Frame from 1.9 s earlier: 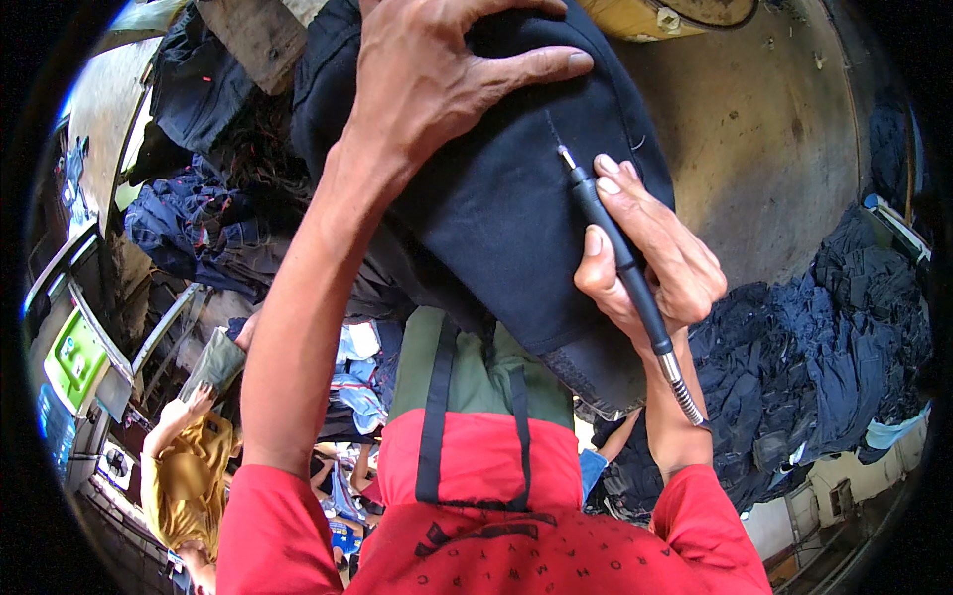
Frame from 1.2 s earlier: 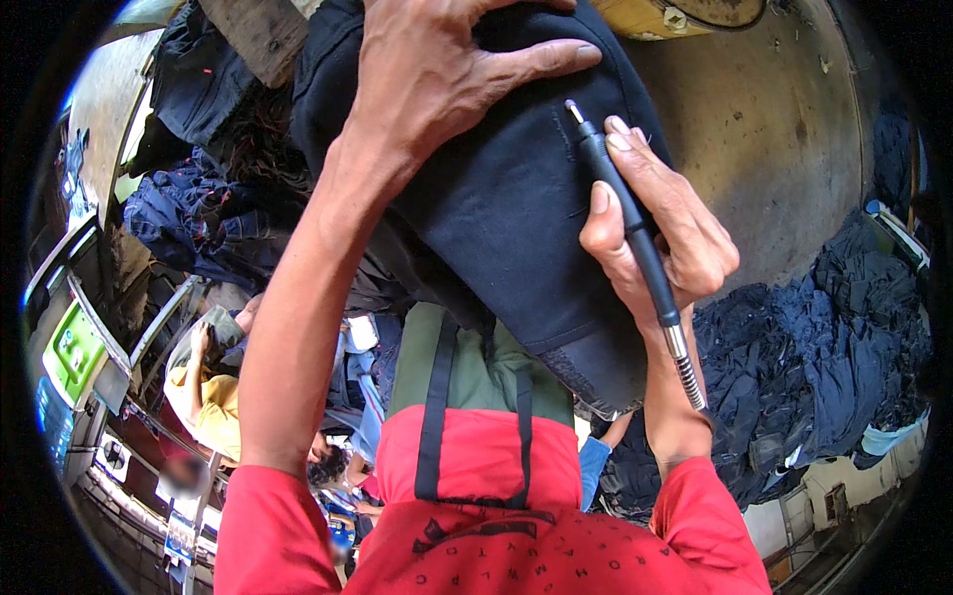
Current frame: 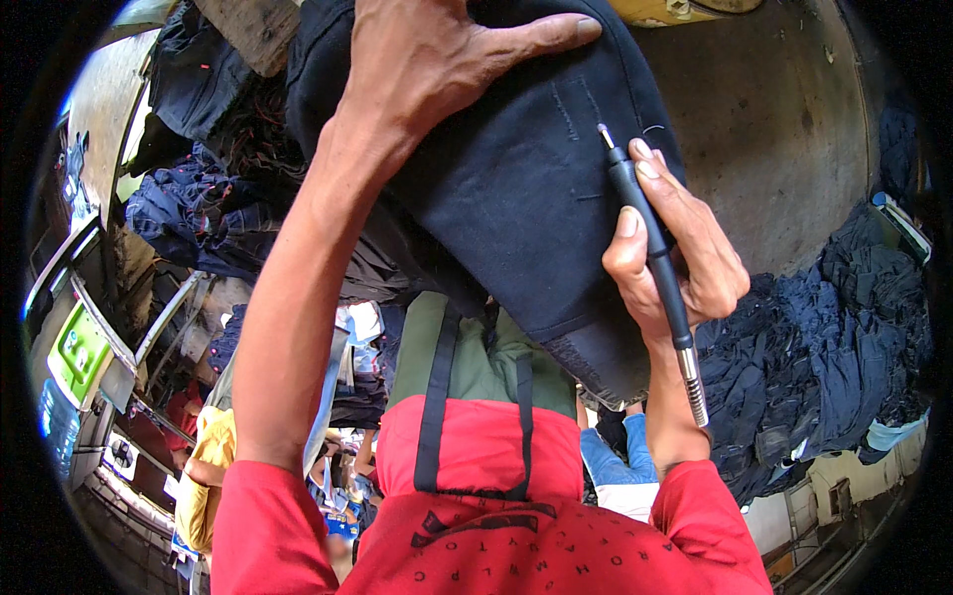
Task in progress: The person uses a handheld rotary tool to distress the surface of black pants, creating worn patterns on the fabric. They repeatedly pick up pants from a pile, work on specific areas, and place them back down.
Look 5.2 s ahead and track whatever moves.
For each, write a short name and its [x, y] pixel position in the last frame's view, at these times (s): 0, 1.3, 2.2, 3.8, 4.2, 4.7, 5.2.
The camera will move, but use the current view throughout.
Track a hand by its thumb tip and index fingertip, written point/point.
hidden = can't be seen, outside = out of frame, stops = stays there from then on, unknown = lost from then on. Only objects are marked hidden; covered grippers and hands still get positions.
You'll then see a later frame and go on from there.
black rotary tool handpiece: [655, 245] [619, 246] [643, 245] [647, 263] [642, 272] [643, 270] [560, 354]
left hand: [575, 34]/outside [579, 31]/outside [577, 33]/outside [582, 37]/outside [582, 33]/outside [574, 34]/outside [564, 9]/outside
right hand: [641, 204]/[649, 154] [601, 203]/[605, 159] [624, 208]/[624, 161] [637, 228]/[642, 179] [631, 239]/[632, 190] [633, 231]/[638, 183] [551, 314]/[551, 283]

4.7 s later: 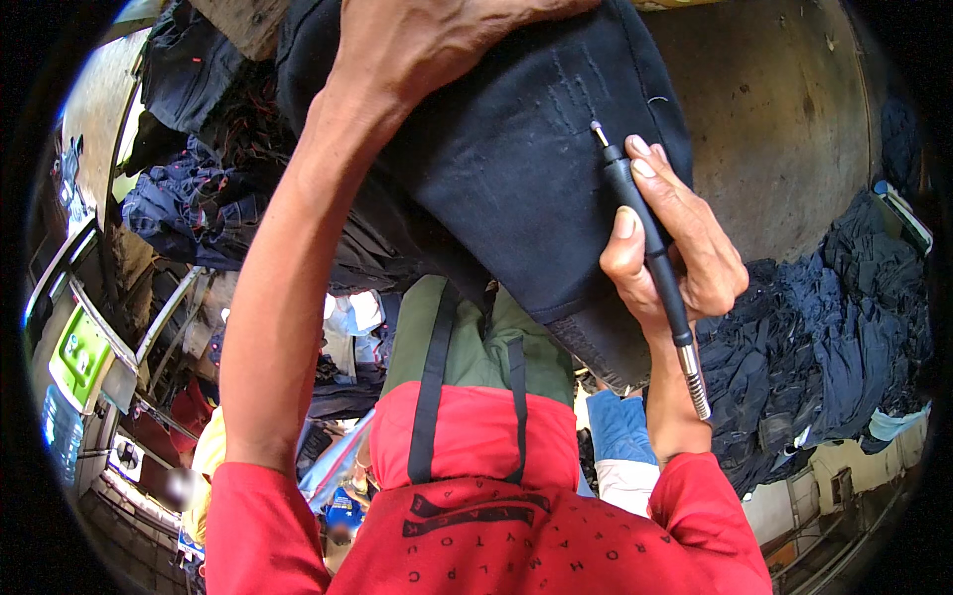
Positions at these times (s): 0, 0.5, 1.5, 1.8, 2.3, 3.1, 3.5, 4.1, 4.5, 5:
black rotary tool handpiece: [652, 245] [567, 335] [555, 319] [561, 332] [569, 321] [594, 334] [681, 249] [722, 225] [718, 244] [682, 373]
black denim shorts: [503, 134] [489, 117] [494, 131] [494, 129] [498, 135] [496, 124] [470, 117] [462, 111] [485, 130] [482, 167]
left hand: [574, 5]/outside outside outside outside outside outside outside [528, 263]/[514, 203] [526, 281]/[518, 233] [538, 296]/[515, 255]
right hand: [641, 205]/[645, 154] [557, 293]/[556, 260] [540, 275]/[546, 242] [547, 279]/[552, 250] [551, 276]/[561, 237] [598, 303]/[609, 264] [624, 187]/[695, 177] [674, 188]/[686, 182] [675, 199]/[678, 197] [680, 340]/[690, 310]

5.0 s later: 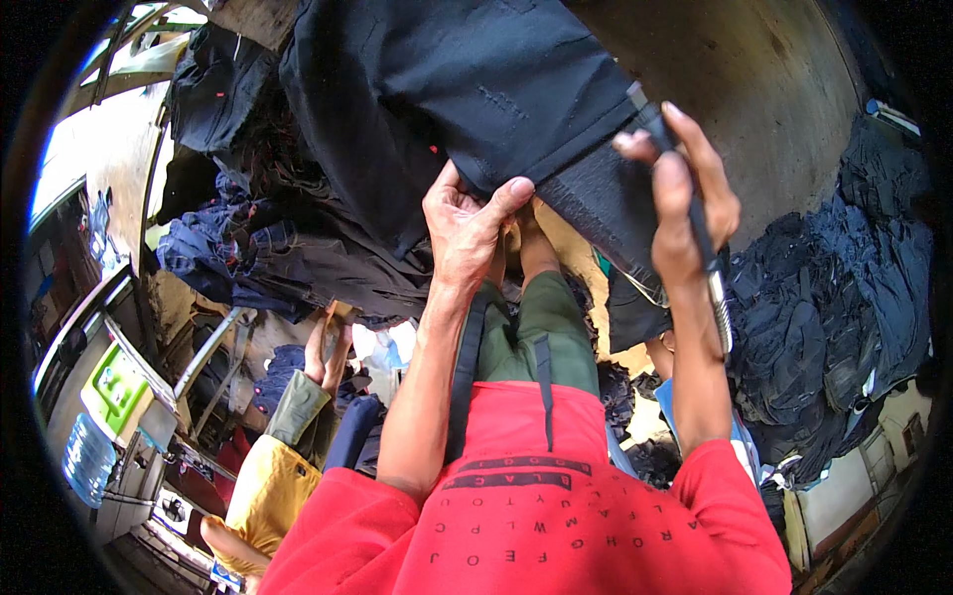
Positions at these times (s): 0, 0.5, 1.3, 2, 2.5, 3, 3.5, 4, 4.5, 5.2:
black rotary tool handpiece: [685, 186] [600, 254] [619, 249] [604, 254] [626, 241] [623, 241] [634, 234] [645, 229] [653, 225] [652, 221]
black denim shorts: [454, 82] [456, 100] [462, 108] [457, 109] [453, 107] [454, 102] stops
right hand: [661, 146]/[655, 116] [579, 225]/[573, 201] [601, 218]/[598, 188] [585, 225]/[583, 198] [608, 211]/[610, 183] [602, 214]/[598, 186] [614, 205]/[613, 176] [623, 197]/[626, 171] [636, 195]/[634, 164] [632, 193]/[632, 162]

